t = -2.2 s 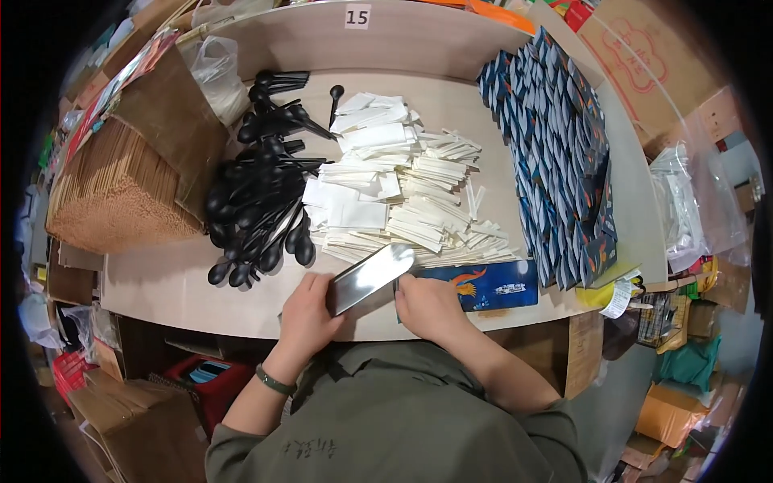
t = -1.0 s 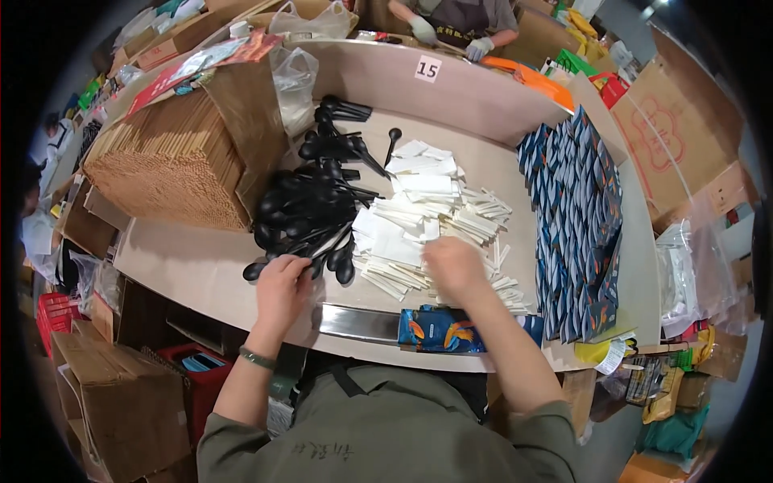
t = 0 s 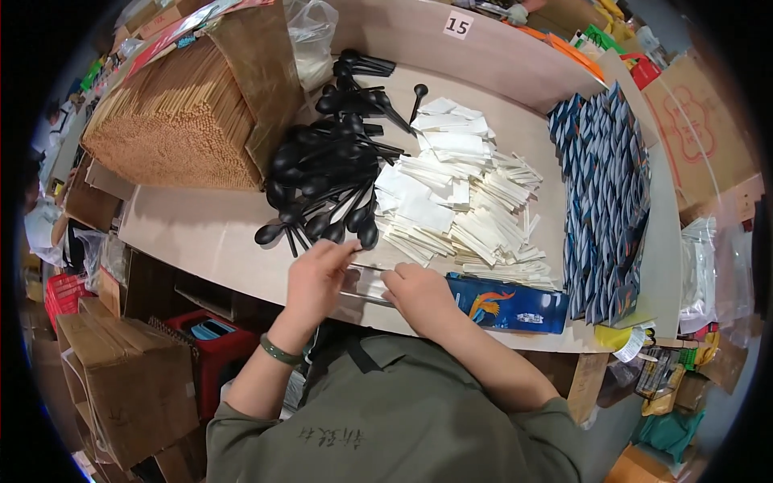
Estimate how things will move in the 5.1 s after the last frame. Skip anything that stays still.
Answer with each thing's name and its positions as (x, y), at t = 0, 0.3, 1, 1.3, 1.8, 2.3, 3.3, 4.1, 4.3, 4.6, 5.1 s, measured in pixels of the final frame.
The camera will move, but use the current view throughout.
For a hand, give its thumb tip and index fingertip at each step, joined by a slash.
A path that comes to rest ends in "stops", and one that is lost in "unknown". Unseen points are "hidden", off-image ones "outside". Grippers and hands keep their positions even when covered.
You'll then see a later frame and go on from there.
shiny metal scoop: (377, 286) (377, 286) (377, 286) (377, 286) (377, 286) (377, 286) (388, 252) (406, 281) (400, 300) (396, 299) (374, 294)
blue printed pouch: (498, 304) (497, 303) (511, 304) (512, 306) (502, 298) (491, 307) (634, 262) hidden hidden hidden hidden
blue printed pouch: hidden hidden hidden hidden hidden hidden (520, 309) (512, 302) (512, 305) (496, 304) (496, 304)
black plastic spoon: (359, 266) (353, 282) (367, 286) (368, 288) (371, 284) (367, 293) hidden hidden hidden hidden hidden
white folded napkin: (377, 286) (404, 287) (391, 283) (391, 283) (397, 278) (392, 288) hidden hidden hidden hidden hidden
wooden chopsticks: hidden hidden hidden (182, 74) (315, 216) (372, 277) hidden hidden hidden hidden hidden
left hand: (345, 262)/(354, 246) (385, 303)/(399, 291) (183, 103)/(185, 101) (172, 97)/(173, 82) (253, 266)/(257, 262) (340, 277)/(336, 271) (364, 288)/(352, 266) (370, 308)/(365, 277) (356, 322)/(361, 282) (387, 318)/(396, 271) (318, 252)/(316, 235)
right hand: (388, 295)/(391, 288) (429, 306)/(435, 279) (406, 314)/(403, 301) (406, 317)/(403, 303) (422, 315)/(412, 302) (415, 321)/(406, 302) (540, 232)/(548, 239) (433, 296)/(448, 299) (437, 292)/(446, 298) (444, 247)/(450, 247) (455, 229)/(460, 230)

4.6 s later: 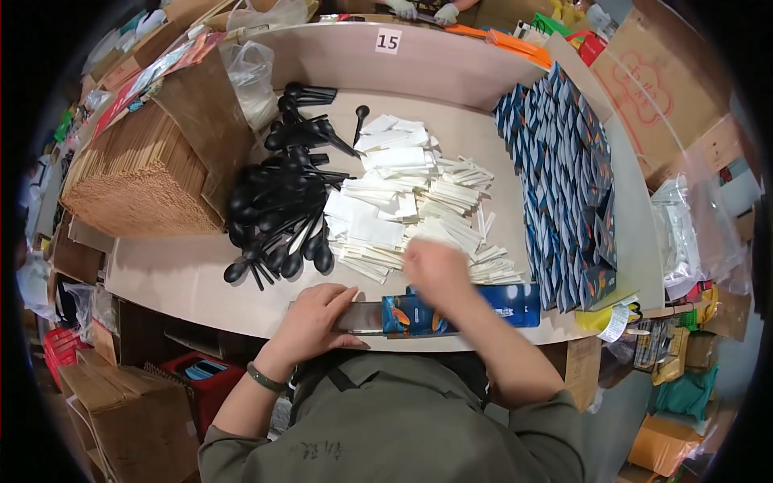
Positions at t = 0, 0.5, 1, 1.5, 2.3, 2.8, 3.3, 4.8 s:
shiny metal scoop: (360, 318) (337, 316) (337, 316) (337, 316) (337, 316) (337, 316) (337, 316) (347, 283)
blue printed pouch: (465, 309) (465, 309) (465, 309) (465, 309) (467, 314) (472, 308) (464, 308) (608, 258)
black plastic spoon: hidden hidden (307, 232) (282, 229) (333, 321) (337, 312) (336, 316) hidden
white folded napkin: hidden (381, 230) (380, 222) (340, 310) (354, 312) (353, 305) (356, 308) hidden
wooden chopsticks: hidden hidden hidden hidden hidden (160, 118) (187, 203) hidden
left hand: (358, 337)/(358, 292) (286, 282)/(281, 267) (307, 250)/(304, 239) (278, 250)/(276, 240) (325, 302)/(316, 300) (162, 135)/(159, 134) (178, 265)/(183, 260) (330, 312)/(314, 299)
right hand: (405, 262)/(411, 261) (413, 243)/(419, 243) (395, 237)/(399, 237) (368, 320)/(370, 319) (383, 342)/(370, 322) (383, 337)/(370, 316) (392, 340)/(375, 322) (518, 236)/(543, 243)

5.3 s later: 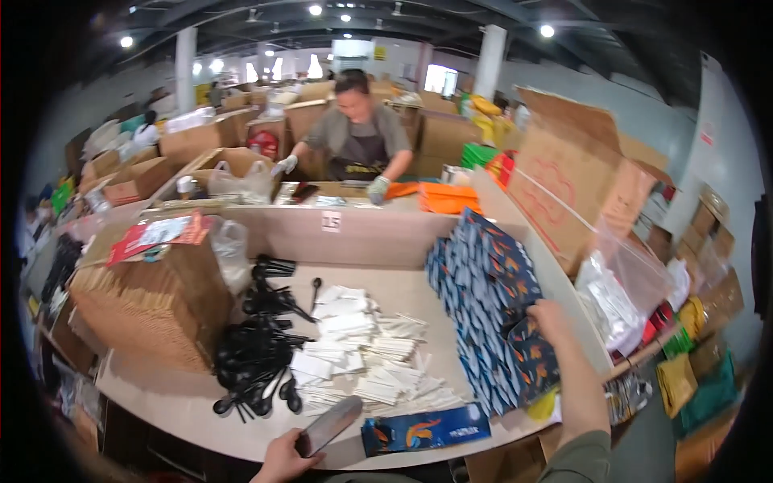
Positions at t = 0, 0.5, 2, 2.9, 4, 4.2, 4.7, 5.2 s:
shiny metal scoop: (330, 426) (394, 436) (314, 443) stops
blue printed pouch: (425, 430) (438, 429) (387, 431) (387, 431) (415, 430) (420, 434) (404, 424) (397, 434)
black plastic spoon: hidden hidden hidden (257, 379) (308, 443) (314, 448) (313, 446) (319, 455)
wooden chopsticks: hidden hidden hidden hidden hidden (155, 275) (224, 367) (317, 443)
left hand: (324, 459)/(305, 443) (392, 472)/(387, 454) (258, 422)/(253, 412) (258, 386)/(256, 381) (152, 286)/(150, 281) (157, 291)/(158, 282) (179, 399)/(184, 399) (305, 446)/(294, 438)
right hand: (533, 317)/(533, 318) (381, 459)/(383, 442) (378, 378)/(383, 379) (334, 440)/(340, 436) (343, 459)/(330, 448) (349, 463)/(336, 451) (358, 458)/(338, 448) (354, 460)/(336, 447)

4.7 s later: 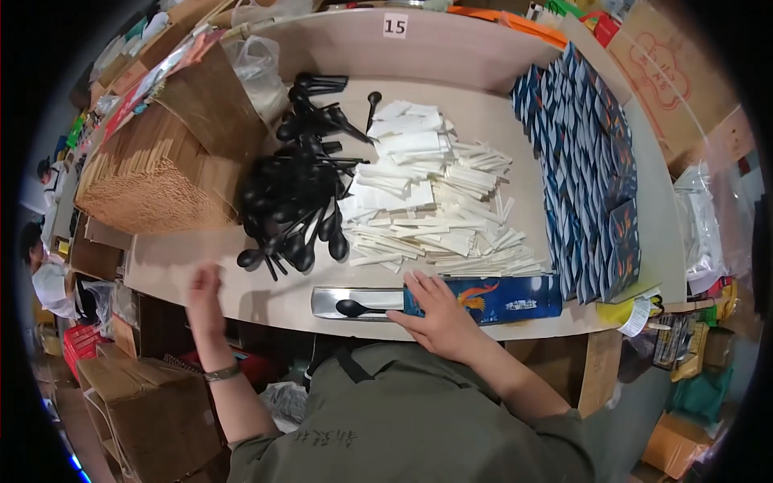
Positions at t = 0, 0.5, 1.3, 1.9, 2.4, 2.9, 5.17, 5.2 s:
shiny metal scoop: (362, 303) (362, 303) (362, 303) (362, 303) (361, 260) (405, 289) (357, 302) (357, 302)
blue printed pouch: (483, 299) (471, 312) (465, 317) (479, 321) (642, 234) hidden hidden hidden
blue printed pouch: hidden hidden (501, 299) (501, 299) (501, 299) (497, 303) (475, 306) (475, 306)
black plastic spoon: (361, 309) (367, 321) (373, 321) hidden hidden hidden hidden hidden
wooden chopsticks: (257, 216) (365, 304) (369, 305) hidden hidden hidden hidden hidden
left hand: (206, 267)/(213, 265) (351, 308)/(339, 297) (361, 305)/(349, 299) (409, 331)/(410, 303) (359, 310)/(346, 291) (387, 329)/(380, 304) (284, 240)/(281, 221) (283, 243)/(281, 224)
right hand: (411, 327)/(390, 314) (407, 329)/(388, 313) (399, 337)/(388, 302) (411, 331)/(413, 317) (568, 202)/(578, 198) (425, 322)/(447, 311) (383, 304)/(387, 300) (382, 310)/(386, 307)

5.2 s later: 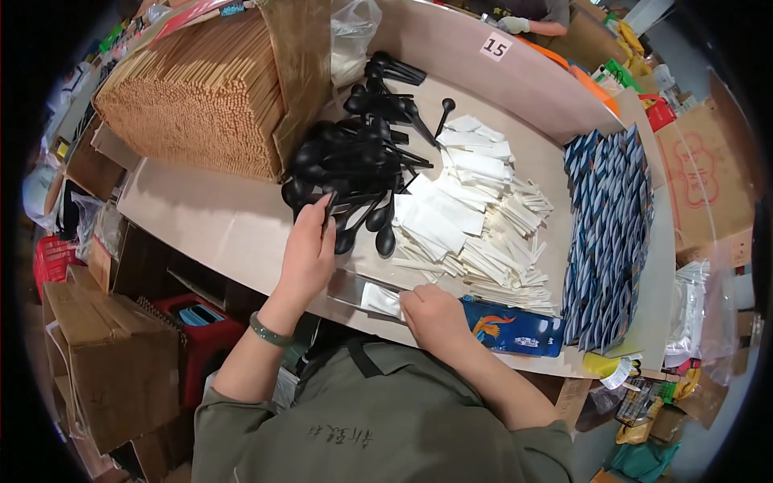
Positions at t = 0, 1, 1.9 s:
black plastic spoon: (329, 208) (364, 299) (371, 296)
white folded napkin: (382, 301) (386, 297) (398, 296)
left hand: (328, 216)/(331, 195) (205, 88)/(200, 90) (155, 93)/(158, 90)
right hand: (405, 310)/(409, 308) (404, 332)/(396, 315) (423, 327)/(415, 314)

